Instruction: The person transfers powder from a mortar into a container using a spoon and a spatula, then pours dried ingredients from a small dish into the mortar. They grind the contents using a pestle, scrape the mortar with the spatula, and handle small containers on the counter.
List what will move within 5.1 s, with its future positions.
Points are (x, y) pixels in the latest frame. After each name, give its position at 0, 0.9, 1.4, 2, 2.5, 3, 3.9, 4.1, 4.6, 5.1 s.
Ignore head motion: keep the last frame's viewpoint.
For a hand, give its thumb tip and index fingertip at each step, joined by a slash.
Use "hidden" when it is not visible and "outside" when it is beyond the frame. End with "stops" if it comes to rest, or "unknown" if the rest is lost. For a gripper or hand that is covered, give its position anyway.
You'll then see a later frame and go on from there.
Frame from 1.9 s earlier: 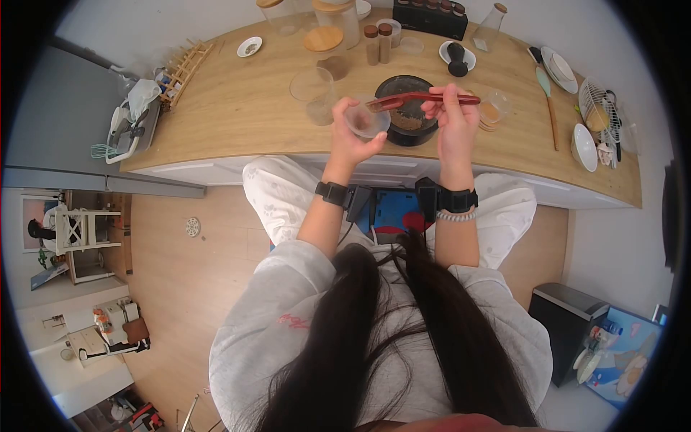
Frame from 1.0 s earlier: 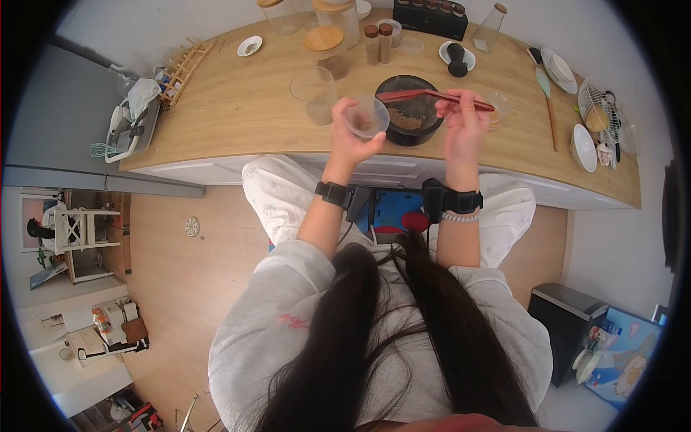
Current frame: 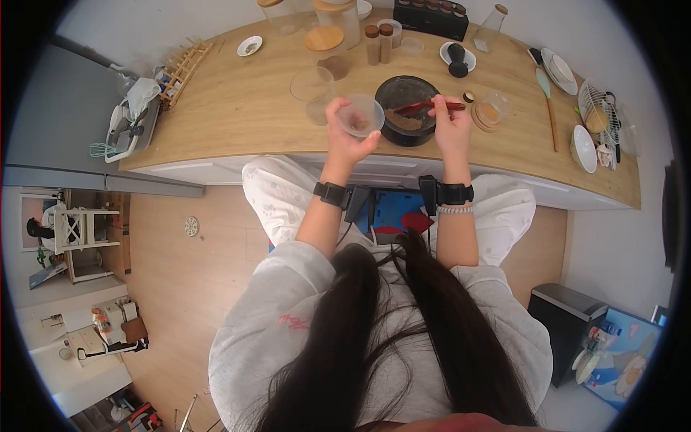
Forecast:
small red spatula: (429, 106) (435, 104) (429, 93) (386, 86) (393, 92) (418, 92) (402, 88) (410, 87) (423, 94) (433, 97)
right hand: (438, 97)/(435, 102) (445, 97)/(443, 101) (424, 79)/(430, 89) (379, 78)/(388, 82) (385, 81)/(395, 86) (411, 84)/(420, 90) (394, 71)/(403, 82) (409, 67)/(415, 84) (431, 75)/(428, 89) (448, 82)/(441, 92)

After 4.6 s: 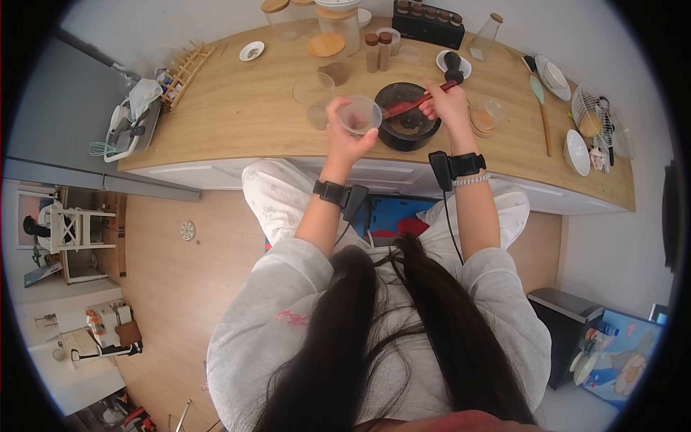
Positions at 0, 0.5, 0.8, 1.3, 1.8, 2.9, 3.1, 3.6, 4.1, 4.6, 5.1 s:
small red spatula: (420, 100) (430, 103) (427, 99) (416, 99) (432, 97) (428, 116) (433, 109) (398, 97) (416, 97) (423, 102) (418, 94)
right hand: (428, 82)/(425, 95) (444, 89)/(438, 98) (447, 83)/(437, 92) (435, 92)/(424, 94) (447, 92)/(440, 94) (430, 111)/(432, 114) (438, 102)/(440, 106) (392, 89)/(399, 94) (419, 77)/(420, 94) (438, 82)/(432, 97) (445, 79)/(430, 86)

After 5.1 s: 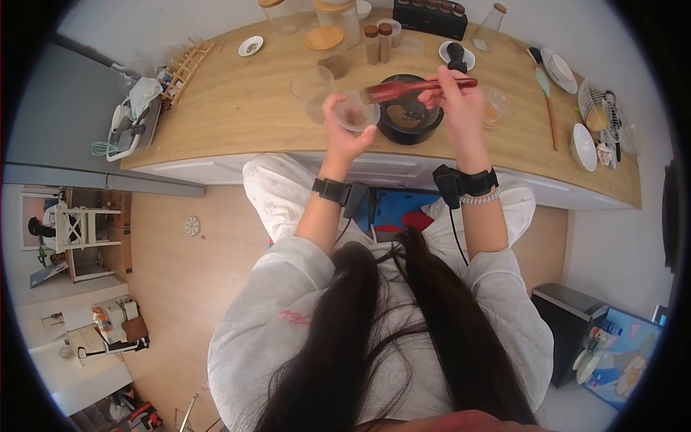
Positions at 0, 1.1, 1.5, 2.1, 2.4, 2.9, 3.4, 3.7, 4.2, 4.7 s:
small clear plastic cup: (356, 112) (348, 105) (361, 115) (363, 117) (366, 120) (349, 108) (363, 115) (367, 114) (371, 116) (361, 111)
small red spatula: (419, 86) (430, 88) (432, 89) stops
left hand: (374, 127)/(342, 97) (368, 119)/(333, 89) (378, 131)/(346, 96) (381, 135)/(349, 100) (385, 137)/(351, 101) (359, 121)/(335, 94) (383, 132)/(349, 95) (384, 131)/(353, 96) (388, 132)/(360, 98) (380, 125)/(349, 95)
right hand: (446, 70)/(431, 78) (458, 87)/(444, 86) (459, 88)/(446, 87) unknown

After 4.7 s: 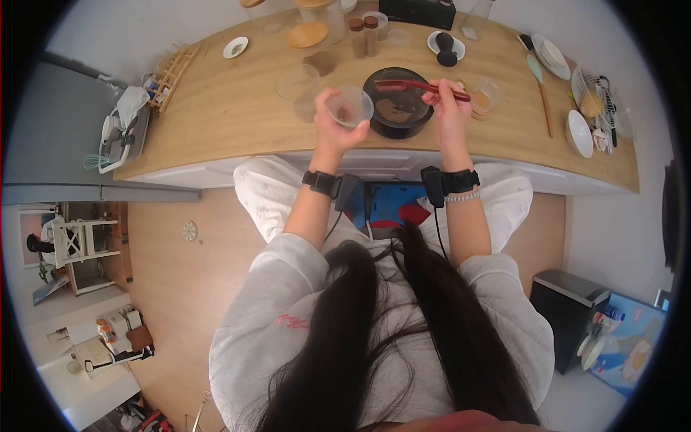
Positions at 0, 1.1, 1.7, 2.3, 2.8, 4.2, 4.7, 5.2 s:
small clear plastic cup: (349, 108) (334, 102) (332, 103) (334, 104) (342, 105) stops
small red spatula: (422, 86) (424, 102) (412, 101) (407, 96) (407, 93) (406, 88) stops
left hand: (369, 122)/(335, 92) (355, 114)/(319, 90) (352, 114)/(317, 90) (353, 115)/(318, 90) (362, 118)/(327, 91) stops
right hand: (445, 83)/(433, 82) (420, 92)/(425, 95) (402, 90)/(413, 97) (403, 85)/(410, 92) (404, 82)/(409, 89) (407, 80)/(408, 86) unknown

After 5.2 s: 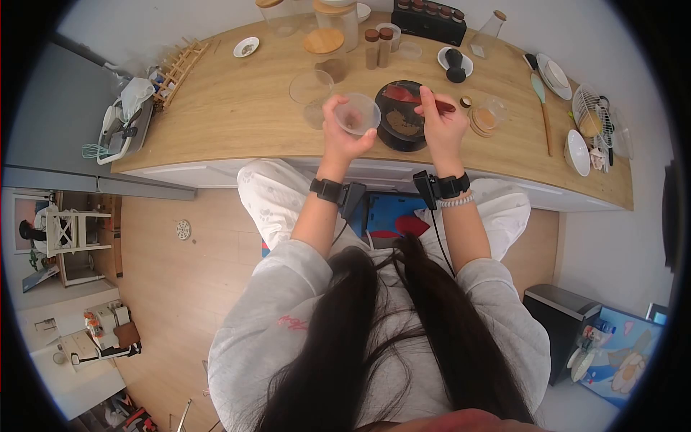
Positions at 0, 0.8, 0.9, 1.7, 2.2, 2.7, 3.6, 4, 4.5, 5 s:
small clear plastic cup: (357, 114) (356, 114) (356, 114) (351, 113) (330, 113) stops
small red spatula: (419, 100) (418, 100) (419, 100) (467, 107) (448, 108) stops
mint silicone spoon with wooden handle: (543, 111) (543, 111) (543, 111) (543, 111) (543, 111) (552, 106) (554, 96) (550, 97) (481, 89) (394, 61)
left hand: (377, 130)/(343, 99) (375, 130)/(342, 99) (375, 130)/(342, 99) (369, 128)/(337, 97) (346, 124)/(316, 100) (346, 120)/(309, 97) (340, 123)/(307, 103) (343, 122)/(308, 103) stops
right hand: (422, 93)/(422, 98) (422, 93)/(423, 98) (422, 93)/(423, 98) (474, 108)/(473, 107) (453, 128)/(459, 119) (545, 126)/(548, 128) (553, 134)/(548, 127) (579, 145)/(576, 133) (488, 91)/(489, 87) (380, 68)/(395, 60)

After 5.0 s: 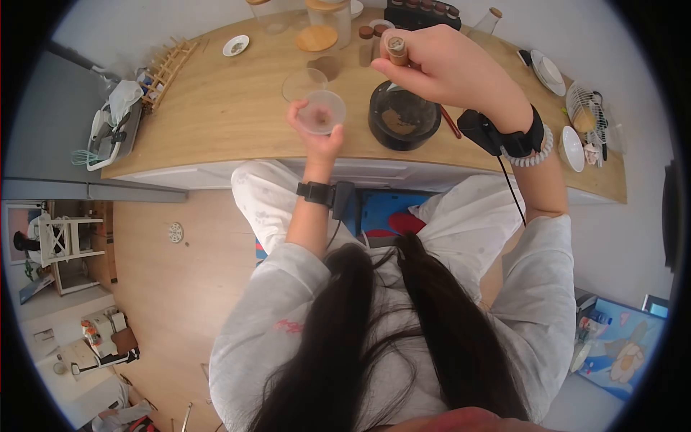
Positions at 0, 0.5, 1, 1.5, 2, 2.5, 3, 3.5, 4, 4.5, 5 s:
mint silicone spoon with wooden handle: (398, 63) (389, 60) (418, 55) (430, 57) (444, 59) (466, 65) (460, 63) (469, 70) (461, 67) (468, 84) (472, 89)
right hand: (384, 70)/(398, 61) (381, 58)/(387, 47) (394, 19)/(408, 38) (411, 18)/(427, 49) (434, 13)/(445, 46) (492, 16)/(492, 50) (481, 10)/(482, 41) (503, 25)/(498, 57) (491, 16)/(487, 45) (507, 39)/(496, 62) (521, 54)/(503, 75)

